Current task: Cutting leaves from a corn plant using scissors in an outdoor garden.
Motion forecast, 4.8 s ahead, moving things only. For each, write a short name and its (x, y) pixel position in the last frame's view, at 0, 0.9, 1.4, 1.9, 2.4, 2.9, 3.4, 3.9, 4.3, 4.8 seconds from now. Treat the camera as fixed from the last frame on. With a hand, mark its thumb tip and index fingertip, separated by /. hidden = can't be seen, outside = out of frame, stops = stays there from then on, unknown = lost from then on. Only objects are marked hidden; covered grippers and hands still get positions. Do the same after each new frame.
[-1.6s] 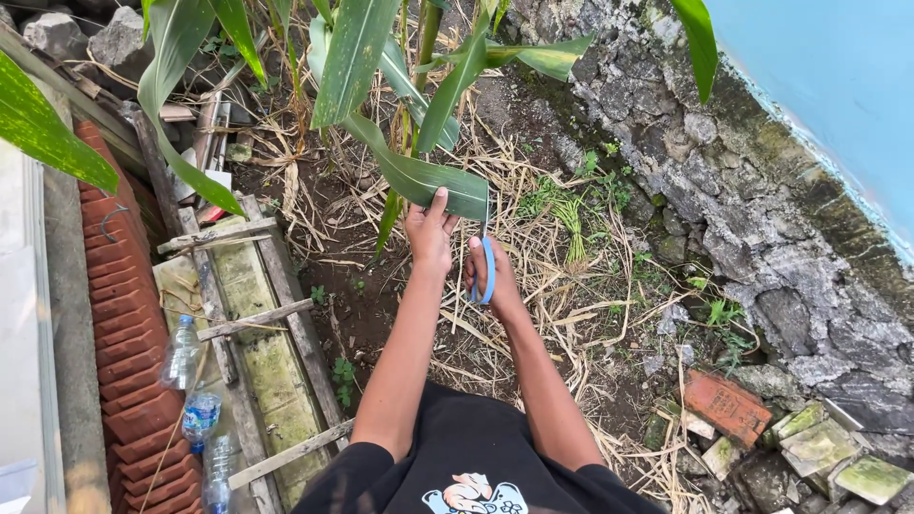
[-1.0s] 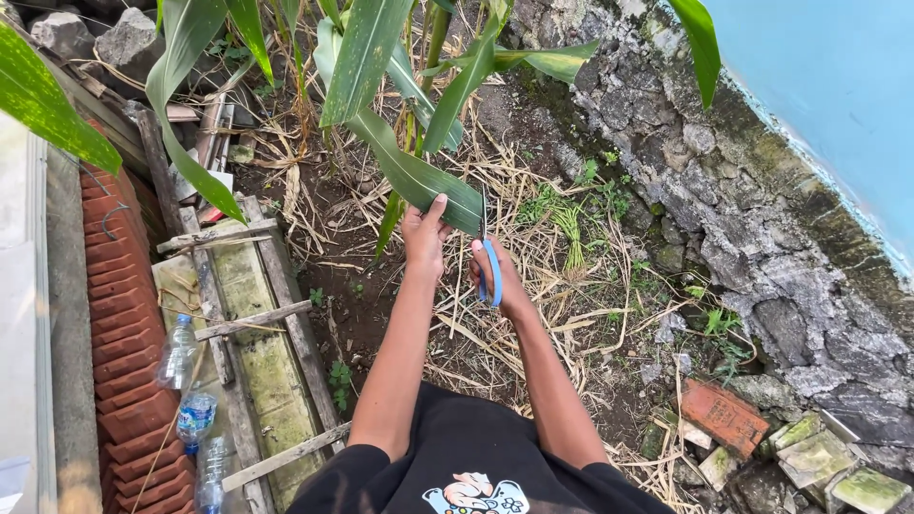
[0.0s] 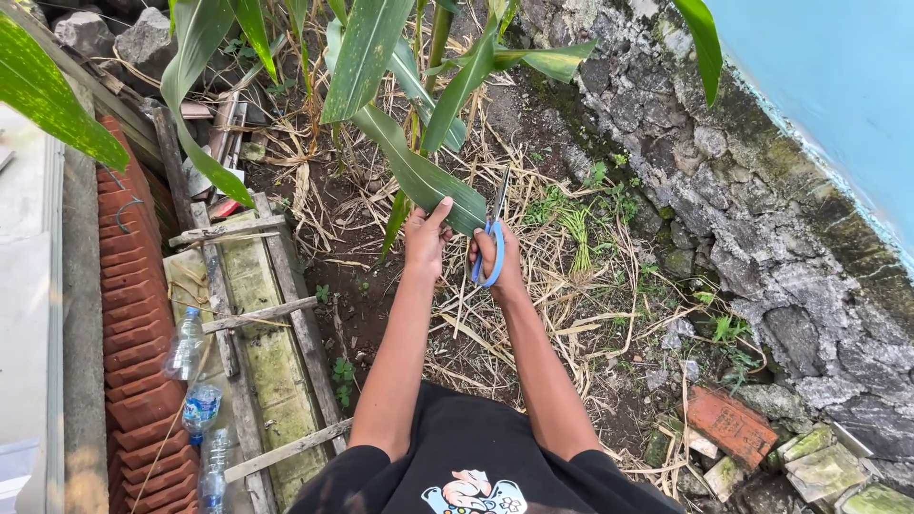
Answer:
blue-handled scissors: (494, 236) (507, 236) (497, 242) (473, 270) (470, 267) (493, 272) (494, 273) (484, 267) (482, 266) (476, 257)
long green corn leaf: (414, 171) (426, 167) (415, 145) (417, 153) (409, 152) (425, 169) (423, 170) (416, 155) (418, 147) (421, 146)
left hand: (446, 201)/(443, 201) (455, 193)/(450, 191) (459, 185)/(457, 182) (465, 188)/(462, 185) (458, 185)/(456, 180) (479, 203)/(477, 202) (477, 204)/(475, 208) (473, 199)/(472, 200) stops
right hand: (474, 229)/(476, 226) (488, 230)/(491, 232) (485, 228)/(487, 228) (464, 255)/(467, 261) (458, 251)/(460, 260) (485, 257)/(483, 270) (486, 257)/(481, 270) (473, 252)/(472, 255) (476, 253)/(472, 258) (468, 239)/(466, 252)

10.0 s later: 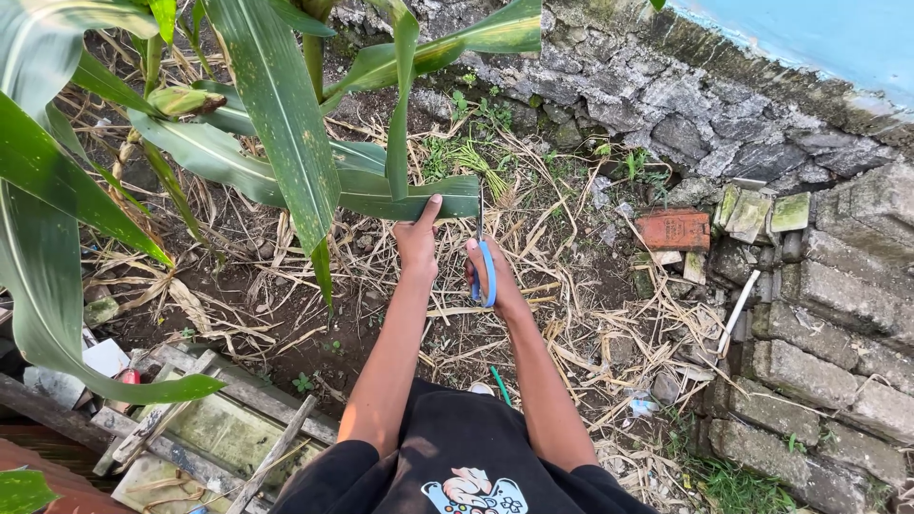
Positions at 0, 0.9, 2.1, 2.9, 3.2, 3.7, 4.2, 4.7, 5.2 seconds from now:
blue-handled scissors: (483, 251) (476, 257) (482, 268) (481, 269) (476, 269) (468, 273) (469, 284) (466, 285) (469, 267)
long green corn leaf: (357, 193) (359, 196) (357, 200) (358, 204) (359, 205) (359, 210) (360, 213) (359, 205) (363, 201)
left hand: (437, 197)/(433, 199) (435, 199)/(430, 200) (430, 208)/(427, 207) (432, 214)/(429, 214) (433, 219)/(429, 220) (431, 225)/(429, 224) (429, 227)/(426, 230) (432, 218)/(427, 218) (440, 211)/(435, 210)
right hand: (469, 241)/(470, 253) (458, 247)/(464, 264) (464, 260)/(470, 272) (465, 260)/(471, 273) (461, 259)/(466, 270) (452, 261)/(453, 274) (453, 279)/(453, 271) (456, 281)/(453, 269) (460, 264)/(455, 260)

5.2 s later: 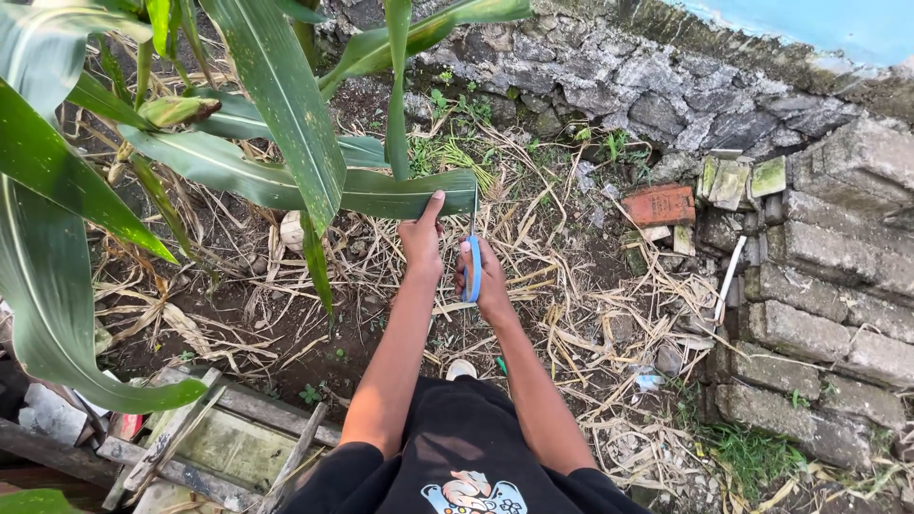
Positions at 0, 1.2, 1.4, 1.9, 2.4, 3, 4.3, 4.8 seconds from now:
blue-handled scissors: (473, 248) (481, 223) (480, 216) (473, 208) (468, 200) (470, 202) (473, 208) (467, 214)
long green corn leaf: (361, 193) (363, 180) (365, 176) (356, 161) (354, 158) (352, 159) (356, 163) (358, 168)
left hand: (439, 195)/(433, 196) (442, 181)/(436, 180) (442, 173)/(435, 174) (435, 155)/(425, 155) (436, 152)/(426, 154) (435, 156)/(424, 158) (440, 160)/(422, 159) (440, 164)/(425, 165)
right hand: (464, 245)/(458, 243) (471, 218)/(465, 218) (469, 212)/(464, 215) (461, 205)/(457, 202) (457, 195)/(452, 200) (458, 199)/(453, 201) (462, 203)/(457, 204) (455, 210)/(450, 215)

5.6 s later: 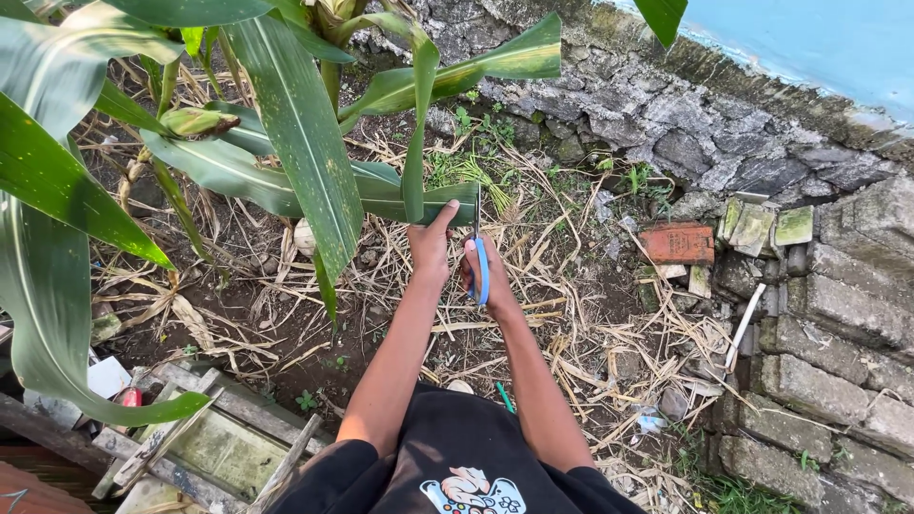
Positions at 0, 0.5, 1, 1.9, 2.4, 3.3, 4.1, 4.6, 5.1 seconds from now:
blue-handled scissors: (478, 248) (480, 248) (473, 254) (477, 253) (474, 252) (467, 266) (469, 272) (471, 263) (465, 274)
left hand: (455, 205)/(446, 203) (454, 201)/(447, 202) (453, 197)/(444, 198) (456, 206)/(449, 205) (453, 209)/(447, 208) (442, 205)/(437, 203) (438, 208)/(435, 206) (443, 218)/(441, 215) (437, 208)/(431, 208)
right hand: (467, 242)/(464, 247) (469, 240)/(464, 246) (460, 249)/(457, 255) (462, 247)/(459, 253) (461, 245)/(459, 251) (453, 261)/(451, 269) (454, 264)/(451, 269) (455, 253)/(448, 256) (451, 267)/(451, 275)

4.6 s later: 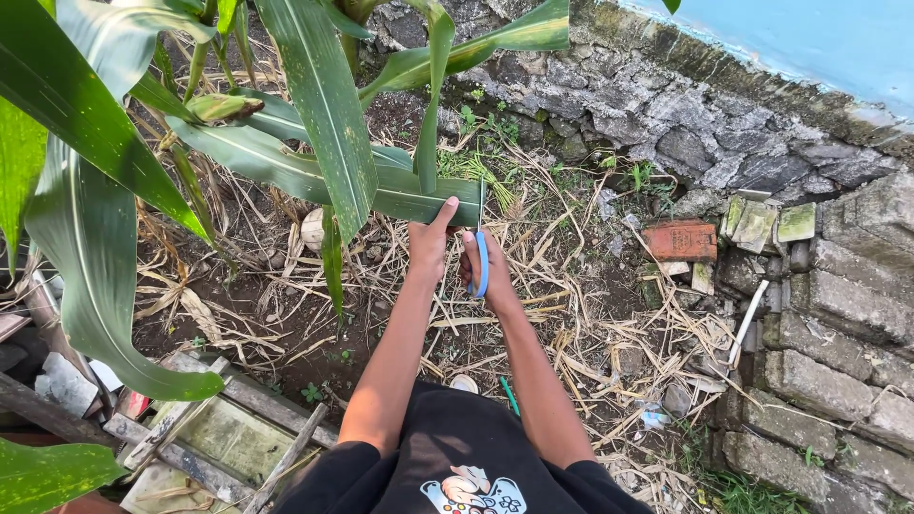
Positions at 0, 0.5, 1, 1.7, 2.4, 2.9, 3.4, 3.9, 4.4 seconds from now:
blue-handled scissors: (480, 244) (474, 255) (472, 251) (471, 247) (472, 236) (473, 240) (465, 248) stops
left hand: (453, 201)/(451, 199) (446, 192)/(441, 193) (451, 191)/(447, 195) (450, 190)/(442, 192) (451, 193)/(444, 189) (449, 189)/(442, 191) (447, 180)/(443, 185) (449, 186)/(442, 189) (423, 184)/(422, 183)
right hand: (464, 234)/(457, 238) (460, 248)/(460, 256) (457, 244)/(458, 257) (457, 237)/(456, 248) (457, 227)/(455, 235) (460, 231)/(457, 239) (449, 243)/(449, 247) (447, 238)/(449, 249) (442, 240)/(444, 247)

